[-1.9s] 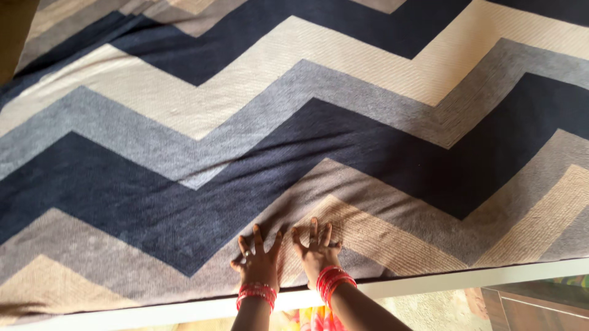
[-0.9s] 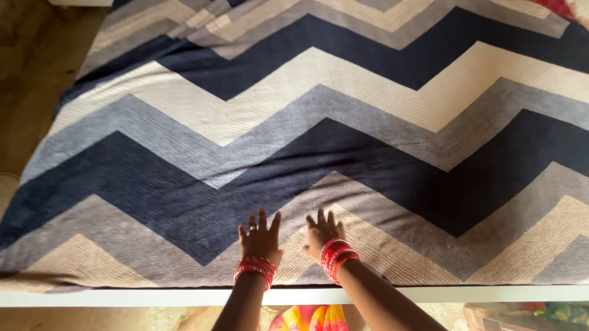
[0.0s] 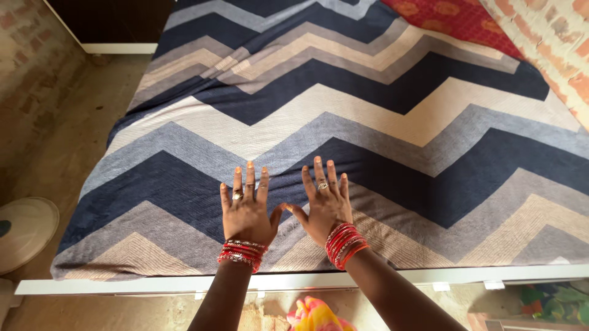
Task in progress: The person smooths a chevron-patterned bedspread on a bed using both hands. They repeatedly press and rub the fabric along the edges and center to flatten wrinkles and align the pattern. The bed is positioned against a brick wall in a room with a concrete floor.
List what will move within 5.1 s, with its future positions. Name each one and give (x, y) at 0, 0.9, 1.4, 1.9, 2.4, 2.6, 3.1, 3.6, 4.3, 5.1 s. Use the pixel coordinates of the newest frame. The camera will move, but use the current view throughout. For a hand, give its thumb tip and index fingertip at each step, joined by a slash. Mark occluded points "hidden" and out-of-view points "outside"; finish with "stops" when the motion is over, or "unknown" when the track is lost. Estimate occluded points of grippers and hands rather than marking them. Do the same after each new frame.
chevron-patterned bedspread: (327, 124) (327, 124) (327, 124) (327, 124) (327, 124) (327, 124) (327, 124) (297, 123) (289, 122) (284, 145)
left hand: (283, 205)/(263, 167) (242, 197)/(219, 163) (240, 202)/(223, 165) (229, 186)/(214, 156) (223, 192)/(213, 163) (222, 188)/(214, 159) (208, 214)/(209, 178) (201, 222)/(206, 186) (167, 225)/(177, 206) (167, 239)/(183, 218)
right hand: (286, 205)/(306, 164) (243, 205)/(247, 165) (238, 207)/(244, 171) (224, 197)/(232, 164) (217, 194)/(229, 166) (218, 190)/(227, 163) (223, 219)/(226, 190) (221, 223)/(223, 192) (198, 221)/(198, 197) (199, 243)/(187, 216)

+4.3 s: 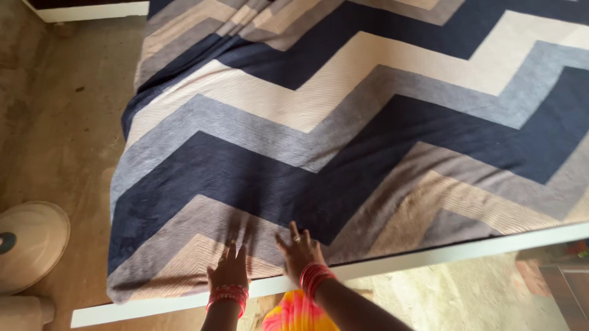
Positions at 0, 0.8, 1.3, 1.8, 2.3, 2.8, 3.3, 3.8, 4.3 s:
chevron-patterned bedspread: (364, 101) (363, 135) (355, 132) (357, 138) (377, 153) (360, 151) (355, 147) (350, 141) (350, 139)
left hand: (244, 268)/(244, 241) (252, 285)/(258, 254) (260, 274)/(264, 243) (259, 300)/(262, 248) (267, 307)/(261, 254) (261, 299)/(260, 251) (269, 298)/(257, 252) (269, 294)/(259, 254) (280, 305)/(261, 256)
right hand: (288, 261)/(274, 229) (297, 285)/(267, 255) (306, 280)/(269, 249) (303, 289)/(268, 251) (267, 307)/(261, 256) (277, 306)/(260, 255) (281, 304)/(263, 254) (283, 299)/(266, 255) (279, 301)/(271, 258)

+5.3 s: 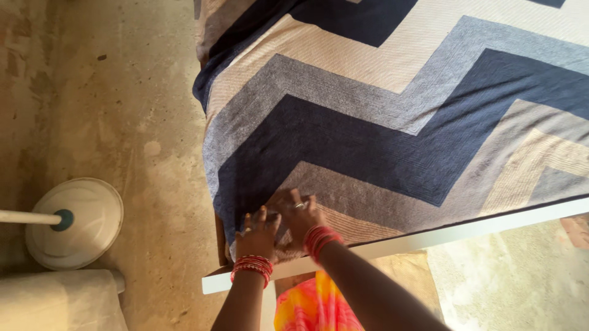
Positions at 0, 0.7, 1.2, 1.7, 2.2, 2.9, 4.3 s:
chevron-patterned bedspread: (400, 92) (404, 82) (391, 79) (402, 89) (415, 73) (411, 56) (368, 74)
left hand: (276, 254)/(277, 215) (286, 260)/(261, 205) (284, 253)/(259, 202) (279, 250)/(257, 203) (266, 258)/(258, 208) (271, 247)/(259, 205) (251, 251)/(259, 198)
right hand: (285, 252)/(275, 204) (282, 259)/(273, 204) (279, 254)/(264, 203) (275, 255)/(263, 200) (267, 262)/(263, 206) (272, 256)/(261, 203) (275, 238)/(278, 186)

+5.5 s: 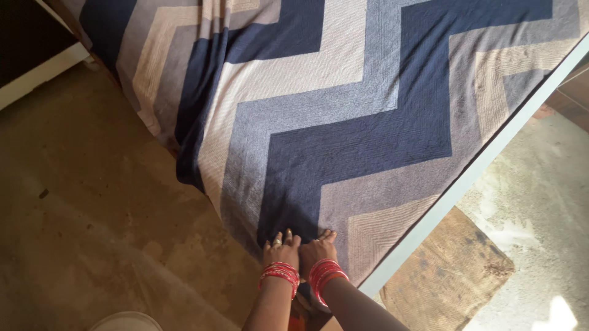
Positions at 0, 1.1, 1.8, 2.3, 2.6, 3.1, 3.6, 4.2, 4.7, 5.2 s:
chevron-patterned bedspread: (336, 87) (317, 92) (313, 86) (259, 86) (254, 79) (251, 83) (250, 84) (280, 86) (284, 72) (285, 67)
left hand: (297, 267)/(297, 235) (310, 267)/(314, 230) (310, 270)/(316, 229) (313, 265)/(313, 229) (310, 252)/(319, 232) (305, 258)/(323, 230) (312, 240)/(326, 220) (323, 226)/(328, 204) (319, 215)/(318, 192) (295, 229)/(310, 184)
right hand: (307, 277)/(314, 250) (316, 269)/(321, 236) (315, 270)/(322, 237) (324, 267)/(323, 231) (331, 267)/(330, 231) (337, 264)/(340, 233) (322, 255)/(329, 205) (342, 216)/(337, 191) (336, 215)/(337, 190) (325, 214)/(327, 183)

